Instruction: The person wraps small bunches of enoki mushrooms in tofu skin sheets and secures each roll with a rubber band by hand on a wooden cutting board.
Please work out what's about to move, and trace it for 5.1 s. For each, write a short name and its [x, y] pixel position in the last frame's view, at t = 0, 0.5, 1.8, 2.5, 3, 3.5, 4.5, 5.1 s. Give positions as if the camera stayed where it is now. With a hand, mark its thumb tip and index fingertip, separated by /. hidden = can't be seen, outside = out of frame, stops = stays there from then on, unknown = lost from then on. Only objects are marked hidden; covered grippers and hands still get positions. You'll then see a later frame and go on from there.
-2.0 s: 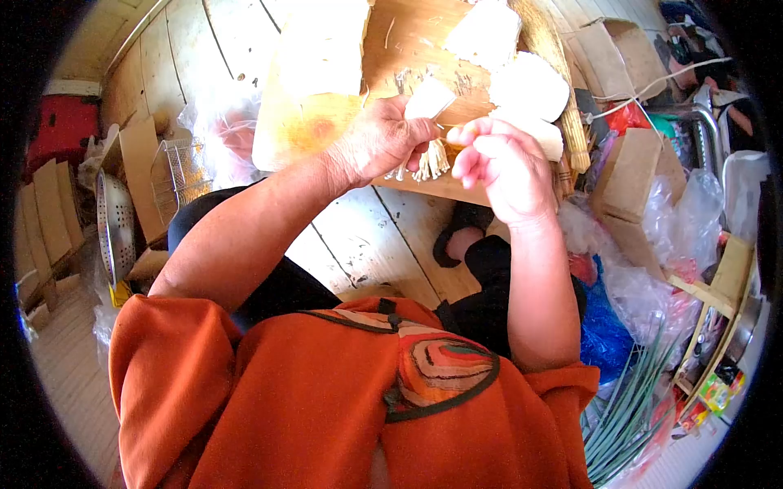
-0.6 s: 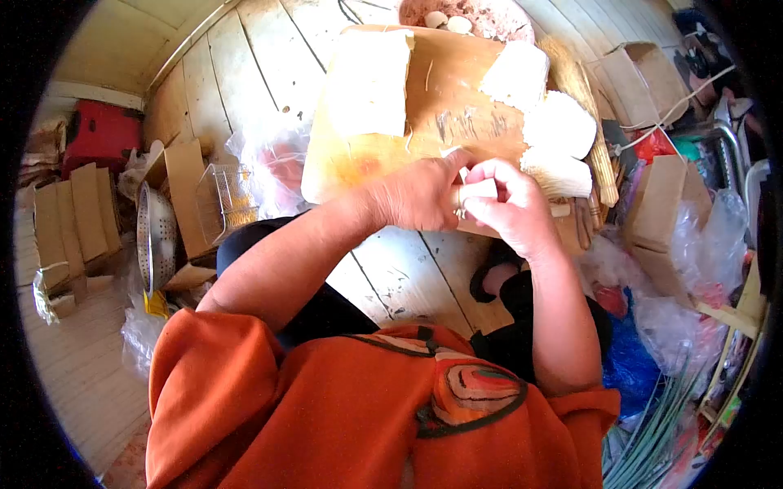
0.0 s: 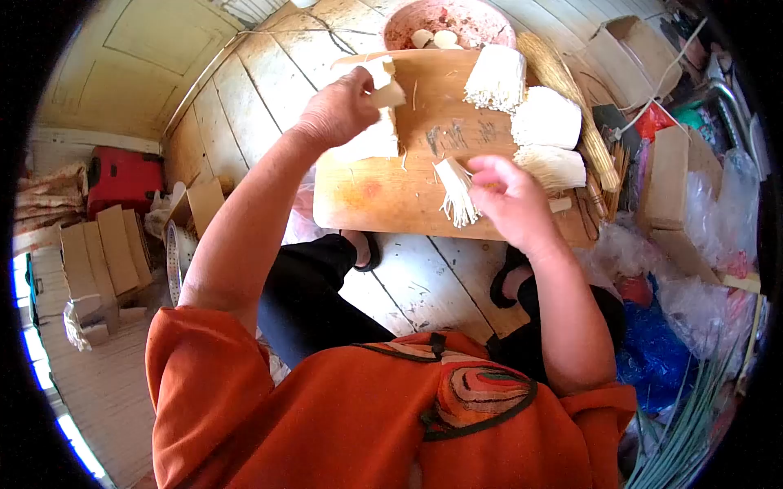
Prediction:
small enoki mushroom bundle: [456, 191] [460, 189] [434, 185] [448, 184] [436, 210] [433, 203] [450, 197] [410, 172]
left hand: [371, 107]/[368, 91] [357, 94]/[355, 70] [448, 185]/[451, 191] [447, 206]/[441, 188] [460, 211]/[468, 216] [440, 190]/[460, 199] [458, 219]/[451, 194] [431, 172]/[425, 181]
right hand: [471, 193]/[474, 166] [471, 224]/[472, 204] [456, 167]/[462, 157] [449, 178]/[445, 168] [448, 184]/[446, 170] [461, 164]/[460, 161] [448, 192]/[446, 181] [500, 196]/[500, 197]

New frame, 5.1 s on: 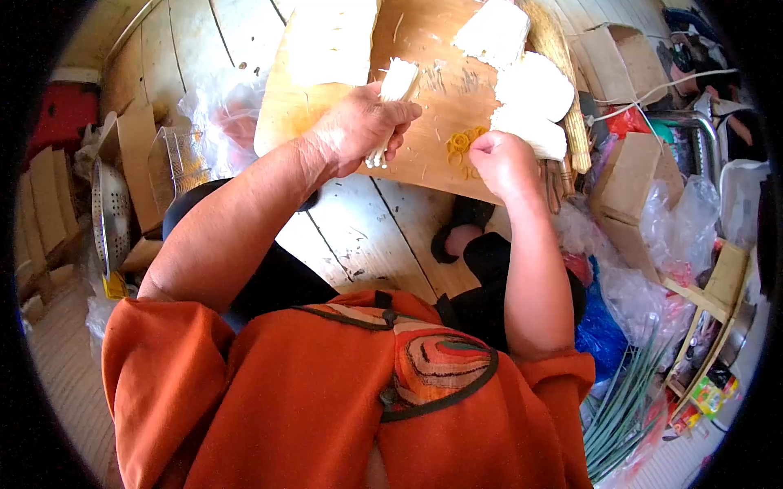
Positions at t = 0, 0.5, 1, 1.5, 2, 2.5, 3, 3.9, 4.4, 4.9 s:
small enoki mushroom bundle: [391, 104] [404, 115] [412, 126] [416, 114] [433, 146] [435, 152] [421, 125] [435, 140] [434, 130] [436, 139]
thin bunch of loose enoki strands: [533, 171] [533, 171] [533, 171] [533, 171] [533, 171] [533, 171] [533, 171] [533, 171] [520, 171] [512, 172]
left hand: [419, 109]/[407, 117] [429, 134]/[415, 139] [442, 142]/[431, 144] [436, 136]/[425, 139] [446, 176]/[446, 142] [429, 191]/[432, 130] [426, 157]/[416, 136] [441, 157]/[453, 149] [434, 161]/[451, 147] [467, 130]/[463, 127]
right hand: [476, 150]/[475, 152] [484, 172]/[487, 173] [446, 144]/[447, 142] [453, 148]/[426, 142] [436, 140]/[440, 114] [417, 161]/[418, 138] [481, 141]/[480, 137] [466, 140]/[468, 146] [506, 138]/[499, 130] [527, 169]/[527, 183]

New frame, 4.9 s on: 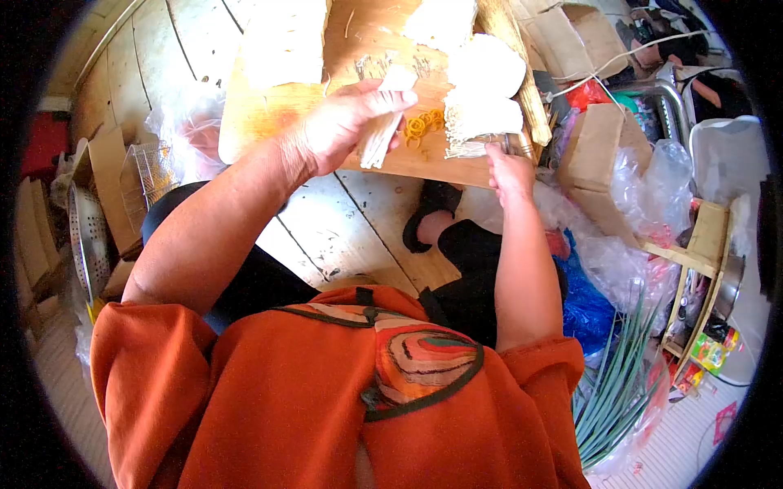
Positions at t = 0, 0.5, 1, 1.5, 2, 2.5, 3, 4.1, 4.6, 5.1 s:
small enoki mushroom bundle: [385, 117] [392, 125] [383, 138] [376, 126] [384, 127] [390, 141] [389, 149] [361, 108] [379, 123] [398, 149]
thin bunch of loose enoki strands: [472, 150] [459, 168] [406, 145] [471, 168] [481, 162] stops
left hand: [413, 104]/[412, 105] [423, 135]/[418, 120] [415, 142]/[416, 137] [395, 135]/[395, 135] [411, 138]/[405, 131] [413, 128]/[420, 134] [420, 141]/[430, 138] [391, 114]/[392, 121] [404, 139]/[407, 125] [398, 179]/[400, 133]
right hand: [487, 146]/[488, 160] [474, 146]/[472, 154] [416, 129]/[418, 133] [474, 145]/[472, 148] [480, 135]/[484, 132] [431, 122]/[425, 121] [416, 121]/[425, 111] [424, 140]/[410, 141] [406, 120]/[414, 93] [383, 158]/[388, 143]

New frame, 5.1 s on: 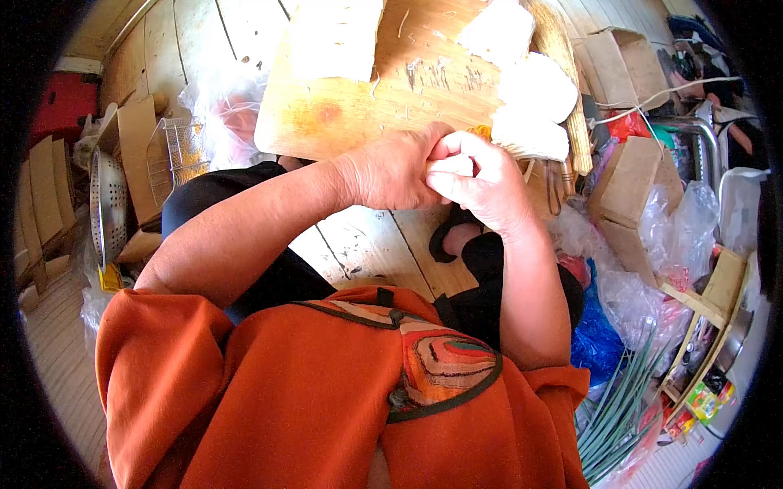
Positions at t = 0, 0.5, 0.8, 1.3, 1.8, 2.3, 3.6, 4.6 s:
small enoki mushroom bundle: [447, 166] [429, 147] [367, 38] [361, 8] hidden hidden hidden hidden
large enoki mushroom clump: [531, 136] [531, 136] [531, 136] [531, 136] [530, 139] [528, 140] [377, 133] [381, 133]
left hand: [443, 197]/[449, 148] [429, 180]/[430, 143] [352, 51]/[364, 24] [330, 22]/outside [408, 186]/[439, 158] [410, 164]/[431, 139] [360, 116]/[355, 84] [374, 136]/[364, 83]
right hand: [431, 175]/[437, 159] [489, 125]/[482, 125] [427, 178]/[427, 166] [425, 210]/[424, 190] [567, 147]/[581, 159] [553, 125]/[544, 137] [425, 118]/[437, 95] [396, 140]/[393, 139]

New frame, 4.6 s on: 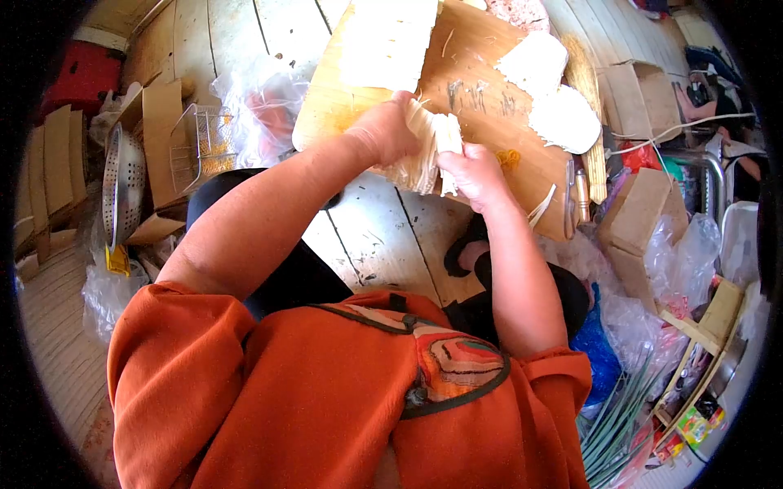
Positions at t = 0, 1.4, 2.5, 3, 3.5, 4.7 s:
large enoki mushroom clump: [422, 148] [424, 154] [414, 146] [405, 125] stops
small enoki mushroom bundle: hidden [414, 120] [489, 141] [470, 140] [453, 135] [483, 161]
left hand: [416, 150]/[409, 97] [426, 95]/[431, 112] [437, 114]/[436, 124] [487, 133]/[490, 132] [476, 133]/[471, 121] [492, 189]/[479, 179]
right hand: [438, 157]/[433, 155] [448, 144]/[455, 147] [491, 136]/[479, 138] [482, 144]/[464, 152] [482, 155]/[476, 156] [501, 151]/[496, 139]

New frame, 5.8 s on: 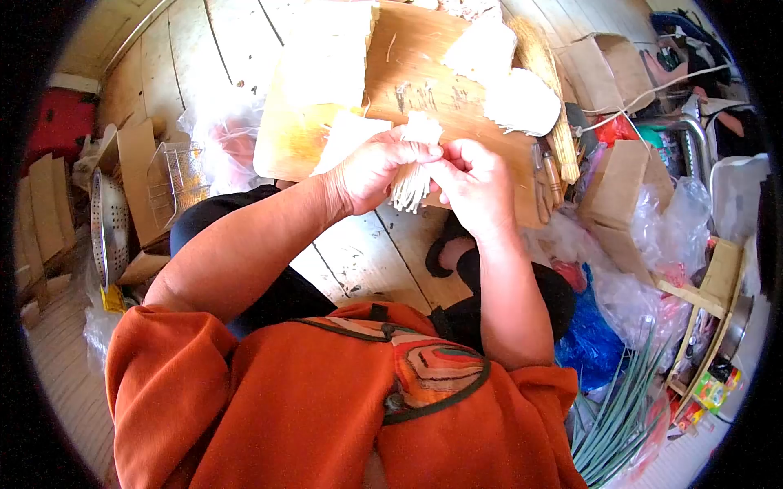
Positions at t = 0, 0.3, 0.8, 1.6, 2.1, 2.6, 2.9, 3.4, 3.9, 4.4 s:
small enoki mushroom bundle: [416, 161] [413, 163] [393, 140] [393, 160] [404, 171] [404, 191] [407, 179] [407, 156] [415, 170] [415, 169]
left hand: [438, 150]/[445, 151] [436, 145]/[443, 155] [412, 106]/[419, 129] [426, 140]/[428, 150] [441, 166]/[431, 178] [441, 188]/[431, 202] [432, 198]/[428, 195] [436, 173]/[429, 169] [446, 199]/[436, 187] [438, 200]/[438, 185]
right hand: [431, 158]/[432, 164] [426, 157]/[428, 162] [431, 172]/[426, 139] [422, 172]/[426, 169] [436, 170]/[440, 155] [430, 179]/[420, 146] [438, 165]/[432, 133] [417, 153]/[431, 121] [423, 158]/[424, 142] [428, 152]/[424, 140]

